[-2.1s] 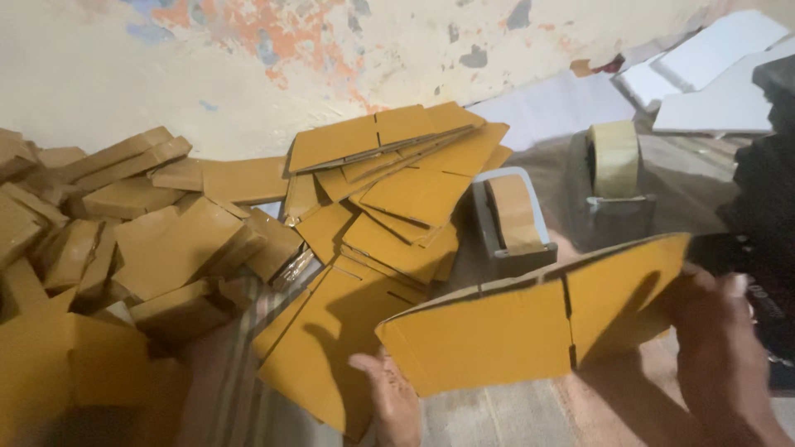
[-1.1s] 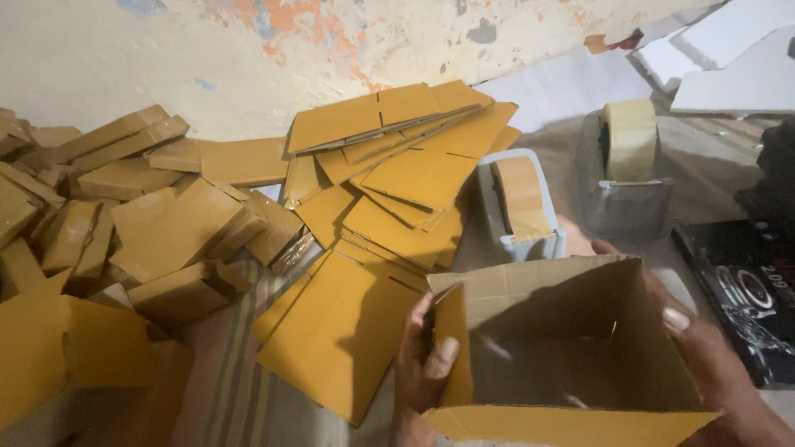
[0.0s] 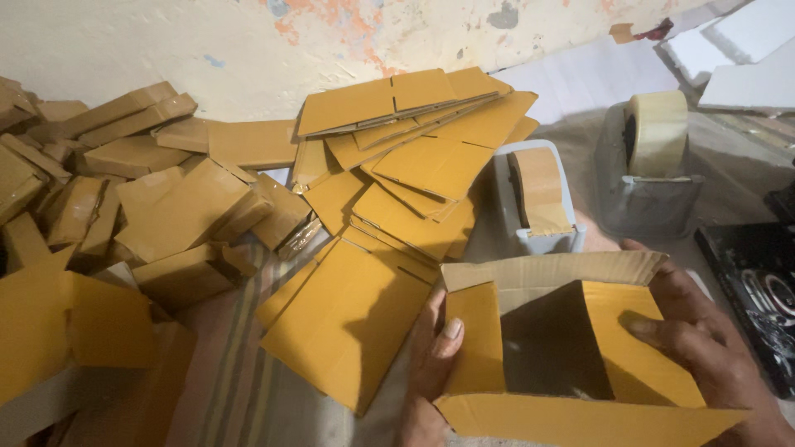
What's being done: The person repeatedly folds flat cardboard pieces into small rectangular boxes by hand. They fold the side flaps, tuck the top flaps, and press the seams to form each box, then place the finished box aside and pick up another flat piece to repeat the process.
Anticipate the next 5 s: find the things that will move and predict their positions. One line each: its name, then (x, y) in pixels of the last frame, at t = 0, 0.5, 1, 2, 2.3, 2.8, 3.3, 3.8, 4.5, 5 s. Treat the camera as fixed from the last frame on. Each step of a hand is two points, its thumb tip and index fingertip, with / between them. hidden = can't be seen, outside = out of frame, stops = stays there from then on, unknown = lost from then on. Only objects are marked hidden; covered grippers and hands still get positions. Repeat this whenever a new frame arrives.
yellow cardboard box: (565, 348) (583, 343) (589, 356) (588, 368) (594, 368) (592, 373) (597, 369) (594, 371) (594, 373) (577, 355)
left hand: (450, 330)/(448, 292) (470, 326)/(483, 301) (484, 339)/(471, 293) (504, 384)/(463, 341) (487, 348)/(499, 333) (495, 346)/(501, 331) outside/(499, 328) (465, 366)/(494, 330) (493, 364)/(502, 312) (500, 340)/(509, 302)
right hand: (641, 338)/(635, 273) (658, 310)/(637, 287) (645, 318)/(634, 280) (687, 300)/(627, 301) (660, 320)/(637, 307) (635, 330)/(628, 317) (687, 294)/(627, 311) (700, 304)/(615, 317) (673, 360)/(617, 317) (619, 341)/(628, 263)

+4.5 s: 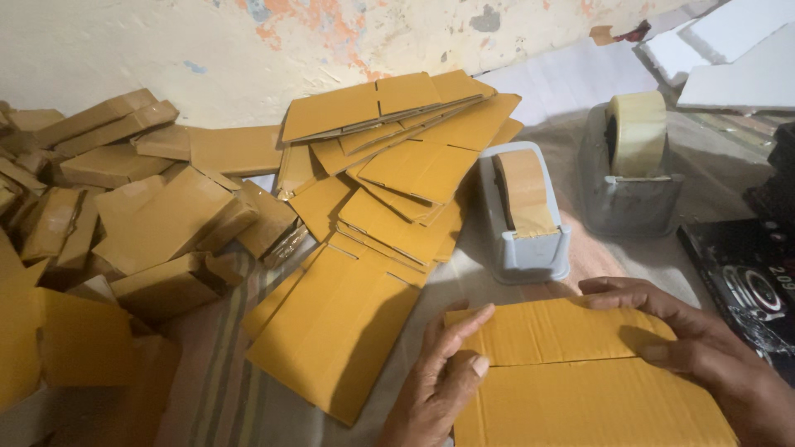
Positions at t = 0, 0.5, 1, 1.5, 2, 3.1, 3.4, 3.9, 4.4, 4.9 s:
yellow cardboard box: (581, 370) (563, 353) (587, 343) (589, 348) (605, 343) (598, 355) (580, 351) (587, 366) (568, 351) (566, 349)
left hand: (481, 365)/(490, 313) (488, 341)/(497, 302) (435, 304)/(458, 276) (486, 313)/(475, 282) (483, 307)/(487, 284) (545, 373)/(535, 309) (543, 430)/(531, 318) (460, 304)/(492, 313) (490, 310)/(451, 281) (490, 312)/(477, 287)
right hand: (657, 355)/(603, 314) (604, 338)/(610, 261) (456, 348)/(460, 283) (538, 328)/(546, 261) (503, 335)/(507, 275) (539, 347)/(547, 268) (567, 366)/(558, 278) (711, 372)/(657, 257) (630, 286)/(641, 297) (612, 305)/(602, 296)

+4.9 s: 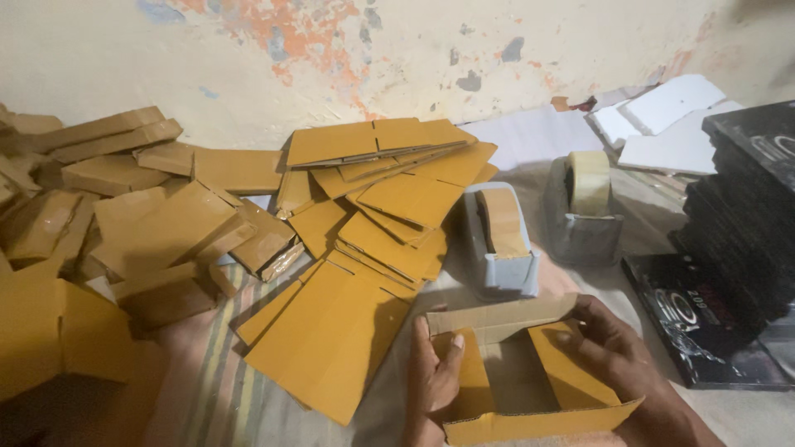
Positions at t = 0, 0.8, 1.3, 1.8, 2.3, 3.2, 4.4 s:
yellow cardboard box: (524, 370) (527, 391) (523, 367) (521, 368) (523, 369) (519, 377) (503, 385)
left hand: (458, 336)/(446, 312) (480, 430)/(459, 361) (469, 348)/(461, 321) (480, 363)/(454, 317) (428, 339)/(443, 306) (511, 344)/(484, 337) (489, 358)/(452, 329)
right hand: (563, 329)/(555, 322) (562, 335)/(555, 343) (566, 321)/(545, 301) (525, 359)/(516, 314) (410, 386)/(424, 318) (539, 363)/(543, 320) (507, 368)/(512, 346)

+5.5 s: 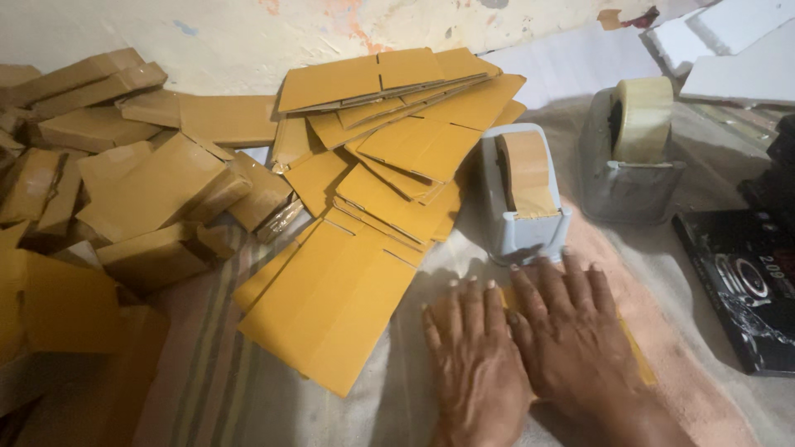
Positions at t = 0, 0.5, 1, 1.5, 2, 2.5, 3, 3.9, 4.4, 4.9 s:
yellow cardboard box: (540, 338) (533, 337) (542, 335) (547, 324) (529, 299) (531, 284) (557, 327) (544, 340) (540, 338) (531, 345)
left hand: (510, 345)/(485, 285) (508, 316)/(480, 297) (507, 299)/(489, 294) (527, 406)/(520, 300) (491, 365)/(474, 281) (484, 322)/(460, 259) (487, 304)/(457, 301) (502, 304)/(468, 273) (488, 308)/(468, 275) (521, 335)/(465, 281)
right hand: (517, 323)/(520, 268) (528, 315)/(555, 267) (574, 309)/(570, 270) (577, 326)/(556, 277) (560, 349)/(561, 267) (560, 312)/(586, 270) (587, 284)/(578, 286) (564, 320)/(595, 265) (506, 321)/(508, 271) (529, 310)/(552, 257)

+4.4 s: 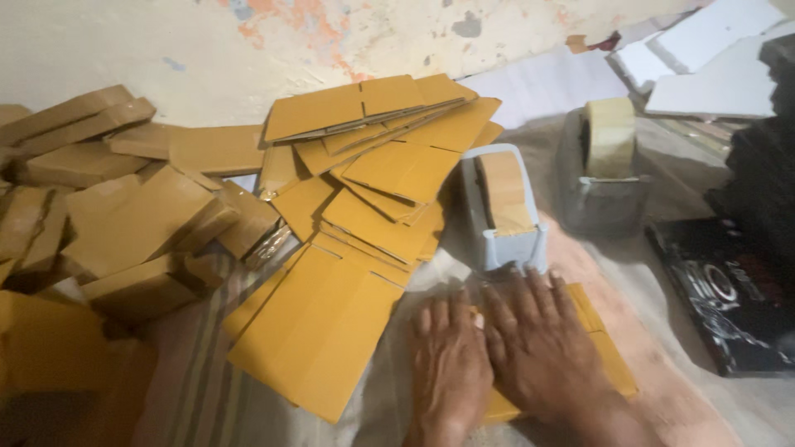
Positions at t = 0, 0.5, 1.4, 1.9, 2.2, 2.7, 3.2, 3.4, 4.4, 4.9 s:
yellow cardboard box: (528, 351) (519, 359) (532, 350) (518, 354) (532, 350) (516, 354) (507, 355) (505, 356) (511, 358) (518, 350)
left hand: (476, 324)/(455, 291) (509, 349)/(453, 298) (487, 343)/(463, 294) (499, 339)/(443, 290) (536, 365)/(486, 294) (520, 354)/(477, 298) (487, 333)/(430, 309) (470, 324)/(437, 322) (499, 350)/(422, 301) (499, 348)/(433, 303)
right hand: (494, 336)/(494, 286) (516, 324)/(535, 270) (491, 351)/(482, 292) (543, 367)/(534, 301) (477, 362)/(474, 307) (509, 338)/(509, 277) (511, 331)/(546, 287) (539, 312)/(548, 288) (539, 333)/(546, 293) (552, 308)/(568, 285)

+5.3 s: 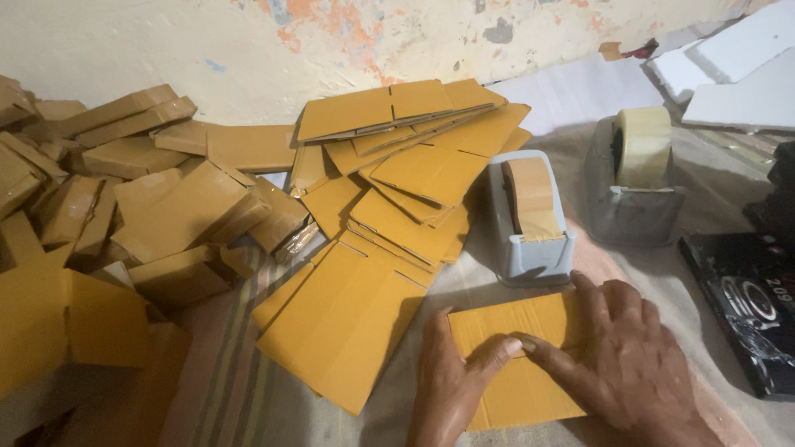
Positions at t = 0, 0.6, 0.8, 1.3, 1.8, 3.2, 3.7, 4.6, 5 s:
yellow cardboard box: (534, 356) (546, 356) (546, 355) (551, 354) (585, 376) outside stops
flat yellow cardboard piece: (343, 320) (343, 320) (343, 320) (343, 320) (343, 320) (359, 306) (364, 307) (390, 302) (318, 224)
left hand: (517, 344)/(454, 311) (484, 321)/(469, 304) (485, 318)/(461, 299) (509, 334)/(472, 307) (551, 380)/(512, 313) (315, 300)/(259, 309) (332, 310)/(286, 307) (346, 312)/(330, 301) (257, 337)/(264, 335)
right hand: (538, 338)/(588, 285) (559, 361)/(574, 270) (575, 309)/(635, 275) (594, 320)/(588, 271) (596, 323)/(601, 316) (552, 299)/(538, 298) (530, 302)/(527, 303) (519, 317)/(513, 316) (594, 267)/(582, 260)

